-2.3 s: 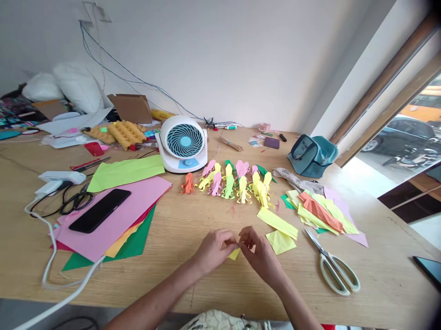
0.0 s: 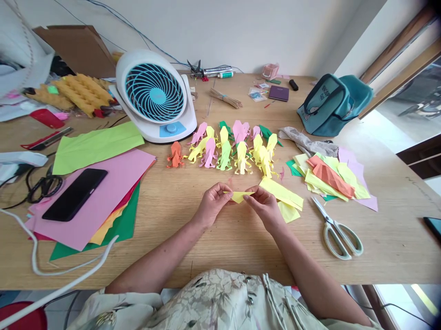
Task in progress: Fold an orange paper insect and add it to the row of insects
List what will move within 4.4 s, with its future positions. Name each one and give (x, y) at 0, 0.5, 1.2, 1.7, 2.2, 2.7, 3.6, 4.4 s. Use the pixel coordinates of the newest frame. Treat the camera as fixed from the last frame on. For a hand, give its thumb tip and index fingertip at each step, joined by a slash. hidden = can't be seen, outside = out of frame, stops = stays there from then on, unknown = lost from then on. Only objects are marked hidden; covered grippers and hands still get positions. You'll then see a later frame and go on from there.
small folded yellow paper: (238, 196) (238, 197) (237, 202) (238, 203) (237, 204) (237, 205) (236, 202) (237, 206)
left hand: (236, 193)/(230, 194) (237, 198)/(234, 200) (236, 200)/(235, 200) (237, 200)/(235, 198) (238, 199)/(237, 202) (239, 198)/(237, 201) (237, 198)/(237, 199) (239, 202)/(239, 201)
right hand: (244, 195)/(247, 196) (240, 200)/(241, 197) (239, 198)/(242, 200) (242, 200)/(243, 200) (243, 202)/(239, 202) (244, 203)/(237, 202) (242, 200)/(240, 198) (237, 201)/(241, 203)

